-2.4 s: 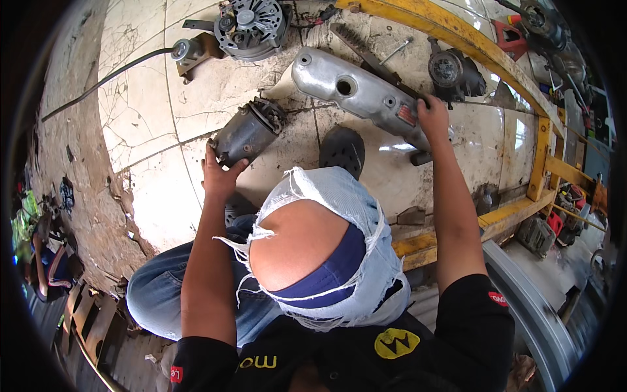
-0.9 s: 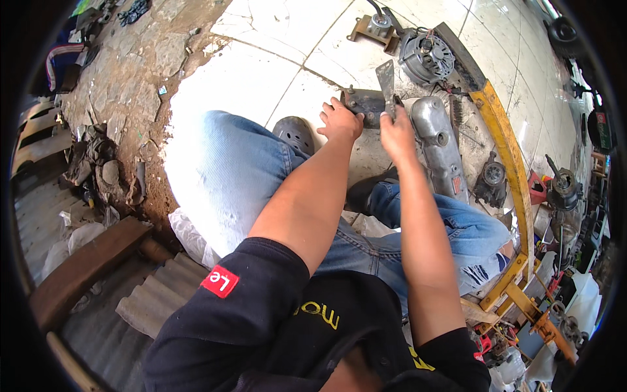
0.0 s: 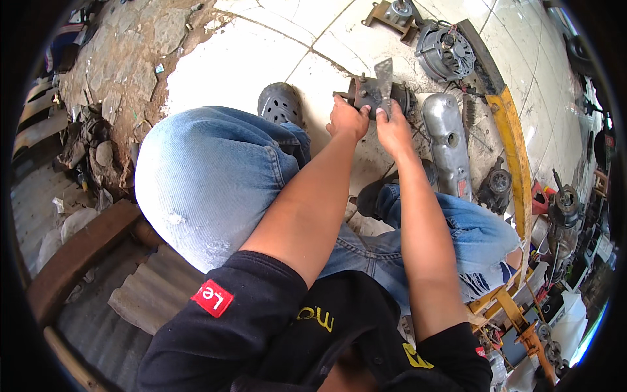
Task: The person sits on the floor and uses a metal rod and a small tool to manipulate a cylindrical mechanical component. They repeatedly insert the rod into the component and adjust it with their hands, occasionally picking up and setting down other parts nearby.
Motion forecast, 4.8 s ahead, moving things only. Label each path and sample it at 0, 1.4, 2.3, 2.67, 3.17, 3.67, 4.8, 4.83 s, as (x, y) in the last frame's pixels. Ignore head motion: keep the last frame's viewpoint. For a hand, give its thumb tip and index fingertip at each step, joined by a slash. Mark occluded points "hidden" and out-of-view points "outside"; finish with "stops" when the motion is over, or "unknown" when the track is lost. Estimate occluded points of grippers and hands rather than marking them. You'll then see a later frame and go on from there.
dark cylindrical motor housing: (374, 97) (375, 97) (374, 97) (377, 98) (378, 99) (373, 110) (380, 107) (380, 108)
metal scraper: (385, 86) (388, 82) (387, 84) (405, 77) (404, 79) (395, 86) (420, 86) (420, 86)
left hand: (366, 110)/(341, 102) (367, 110)/(346, 106) (365, 112)/(349, 108) (365, 111)/(348, 106) (362, 89)/(352, 95) (364, 115)/(353, 117) (366, 111)/(354, 107) (366, 111)/(354, 107)
right hand: (384, 106)/(396, 95) (385, 108)/(398, 95) (394, 107)/(403, 93) (395, 106)/(408, 91) (397, 106)/(412, 93) (392, 114)/(404, 100) (409, 119)/(428, 103) (406, 120)/(423, 104)

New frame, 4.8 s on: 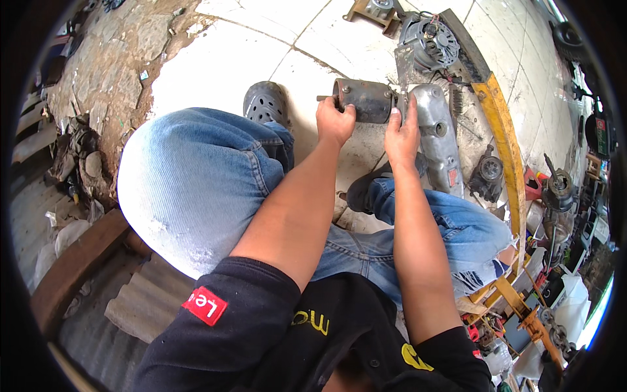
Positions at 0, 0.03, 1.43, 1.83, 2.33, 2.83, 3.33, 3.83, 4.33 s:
dark cylindrical motor housing: (364, 101) (364, 101) (366, 92) (369, 91) (366, 91) (363, 88) (360, 85) (362, 90) (365, 87)
metal scraper: (404, 76) (404, 77) (393, 71) (397, 68) (404, 71) (409, 74) (389, 90) (391, 93) (407, 90)
left hand: (351, 106)/(339, 102) (350, 105)/(338, 102) (351, 79)/(341, 80) (351, 80)/(341, 81) (351, 81)/(338, 83) (343, 71)/(333, 77) (342, 59)/(329, 73) (343, 80)/(333, 76) (342, 75)/(334, 79)
right hand: (394, 110)/(413, 94) (392, 112)/(408, 95) (399, 103)/(408, 84) (401, 97)/(408, 78) (403, 105)/(412, 87) (405, 104)/(415, 88) (397, 123)/(405, 110) (397, 121)/(407, 105) (403, 120)/(415, 99)

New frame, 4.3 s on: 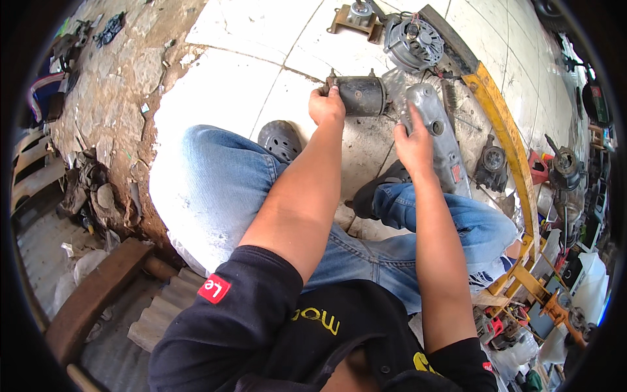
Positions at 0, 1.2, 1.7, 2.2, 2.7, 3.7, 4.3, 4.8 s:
dark cylindrical motor housing: (359, 96) (350, 90) (339, 87) (341, 82) (348, 83) (356, 87) stops
metal scraper: (399, 94) (403, 100) (397, 106) (399, 96) (390, 86) (375, 81) (361, 80) (363, 78)
left hand: (336, 88)/(328, 92) (327, 99)/(313, 83) (314, 89)/(302, 73) (316, 79)/(306, 75) (326, 77)/(315, 85) (336, 88)/(327, 95) stops
right hand: (399, 124)/(408, 102) (396, 120)/(407, 114) (391, 124)/(401, 116) (390, 125)/(400, 112) (388, 122)/(397, 109) (372, 109)/(384, 98) (373, 111)/(382, 98) (377, 106)/(385, 95)

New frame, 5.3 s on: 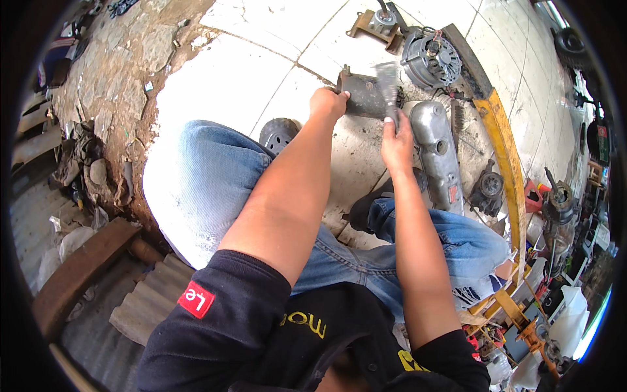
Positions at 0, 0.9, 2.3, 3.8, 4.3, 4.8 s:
dark cylindrical motor housing: (366, 96) (363, 93) (326, 62) (277, 35) stops
metal scraper: (389, 88) (481, 114) (475, 110) (529, 101) (465, 158) (457, 161)
left hand: (348, 94)/(336, 98) (403, 119)/(405, 99) (350, 70)/(337, 43) outside (355, 8)/outside (369, 9)/outside
right hand: (387, 119)/(394, 107) (513, 144)/(513, 129) (518, 142)/(515, 127) (555, 144)/(552, 136) (474, 178)/(479, 170) (462, 175)/(471, 168)

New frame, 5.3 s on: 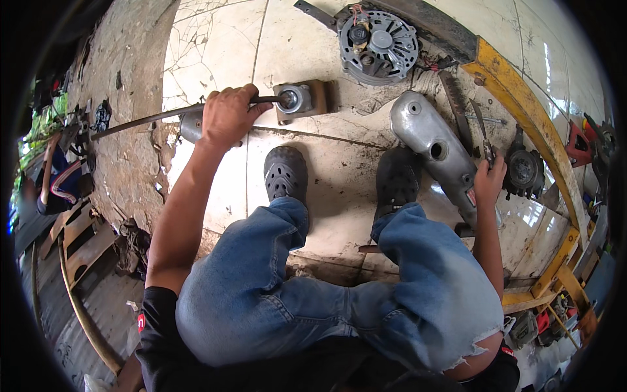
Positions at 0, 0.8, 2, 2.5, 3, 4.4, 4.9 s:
gear shift lever with rusty bracket base: (292, 99) (303, 118) (300, 116) (303, 117) (306, 119) (289, 122) (280, 99)
brown piece of sandpaper: (369, 249) (369, 249) hidden (461, 212) (429, 129) (360, 131) (356, 135)
left hand: (270, 105)/(252, 99) (277, 123)/(260, 119) (274, 118)/(254, 117) (278, 123)/(261, 119) (287, 127)/(271, 124) (274, 133)/(259, 133) (263, 114)/(255, 115)
right hand: (486, 161)/(495, 148) (483, 166)/(490, 160) (384, 245)/(387, 238) (459, 212)/(457, 204) (445, 146)/(443, 133) (380, 130)/(375, 123) (375, 136)/(371, 130)

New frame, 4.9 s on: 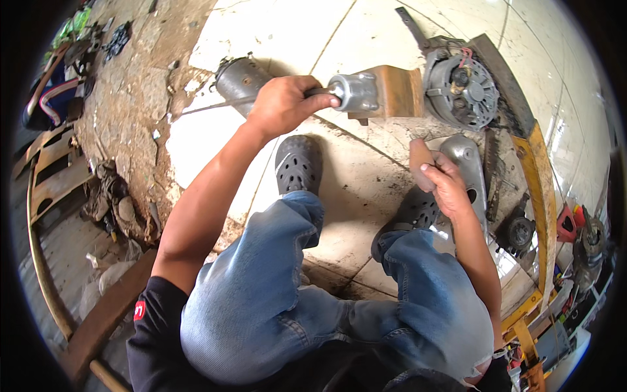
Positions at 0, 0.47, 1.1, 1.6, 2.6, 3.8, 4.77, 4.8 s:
gear shift lever with rusty bracket base: (353, 93) (425, 49) (442, 60) (448, 74) (453, 80) (443, 80) stops
brown piece of sandpaper: (422, 164) (416, 166) (427, 165) (519, 150) (522, 102) (469, 83) (474, 67) (473, 64)
left hand: (339, 103)/(319, 98) (412, 57)/(378, 59) (429, 67)/(395, 64) (434, 85)/(397, 75) (440, 91)/(405, 76) (434, 96)/(403, 79) stops
right hand: (424, 166)/(420, 157) (418, 170)/(413, 161) (430, 171)/(424, 161) (515, 160)/(522, 133) (520, 123)/(515, 90) (479, 101)/(476, 79) (488, 95)/(472, 71) (486, 92)/(470, 68)

